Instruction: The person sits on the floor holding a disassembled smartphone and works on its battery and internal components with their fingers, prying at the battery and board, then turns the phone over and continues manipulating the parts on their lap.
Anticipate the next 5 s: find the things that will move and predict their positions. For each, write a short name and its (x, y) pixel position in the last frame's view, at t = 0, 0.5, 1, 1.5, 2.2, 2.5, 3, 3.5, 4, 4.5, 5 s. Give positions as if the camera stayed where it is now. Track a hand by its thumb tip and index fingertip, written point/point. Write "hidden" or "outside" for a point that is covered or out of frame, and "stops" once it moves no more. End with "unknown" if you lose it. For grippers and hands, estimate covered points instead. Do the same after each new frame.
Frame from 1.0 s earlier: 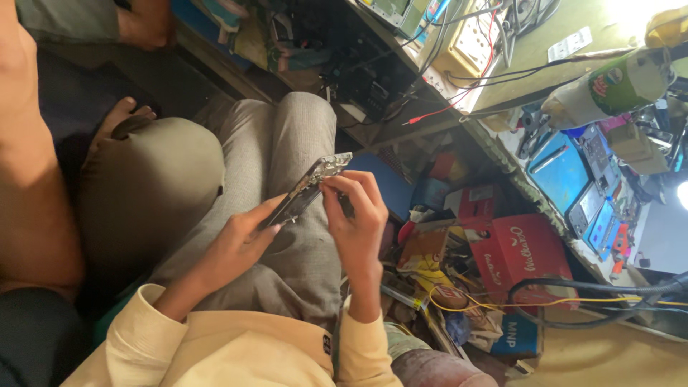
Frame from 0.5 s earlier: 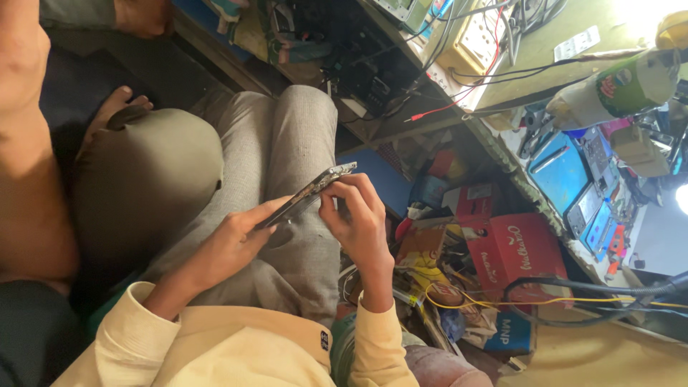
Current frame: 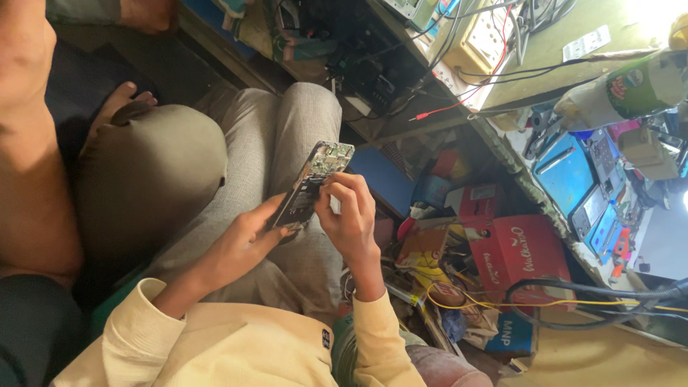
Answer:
opened smartphone with exposed circuit board: (310, 189) (308, 180) (312, 184) (307, 182) (301, 185) (298, 185) (303, 194) (303, 199) (301, 200) (313, 212) (274, 191)
flat black phone battery: (303, 200) (303, 194) (303, 199) (305, 190) (297, 199) (291, 198) (300, 207) hidden hidden hidden (288, 241)
left hand: (288, 231)/(304, 199) (292, 226)/(301, 195) (295, 231)/(302, 199) (304, 196)/(295, 188) (287, 179)/(313, 163) (283, 177)/(309, 168) (293, 188)/(318, 175) (293, 194)/(318, 178) (294, 194)/(315, 179) (308, 206)/(322, 183) (247, 153)/(299, 164)
right hand: (322, 189)/(329, 185) (320, 191)/(326, 184) (308, 191)/(319, 190) (317, 187)/(325, 176) (300, 202)/(308, 207) (289, 204)/(301, 193) (291, 218)/(302, 194) (292, 229)/(303, 204) (289, 219)/(298, 201) (297, 231)/(310, 222) (307, 261)/(302, 243)

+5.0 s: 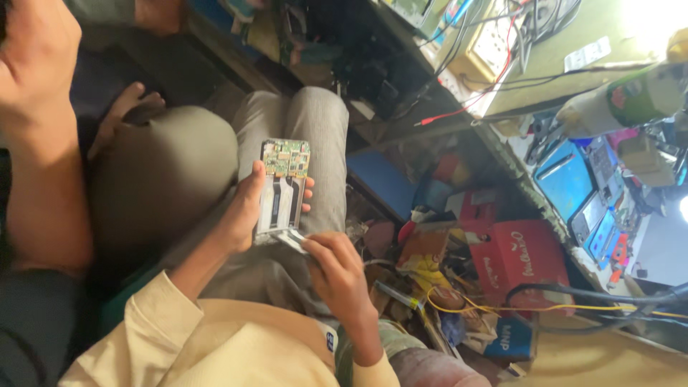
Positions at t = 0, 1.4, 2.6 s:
left hand: (258, 154)/(306, 166) (256, 155)/(308, 177) (274, 155)/(303, 174)
right hand: (313, 261)/(309, 243) outside (284, 184)/(291, 177)

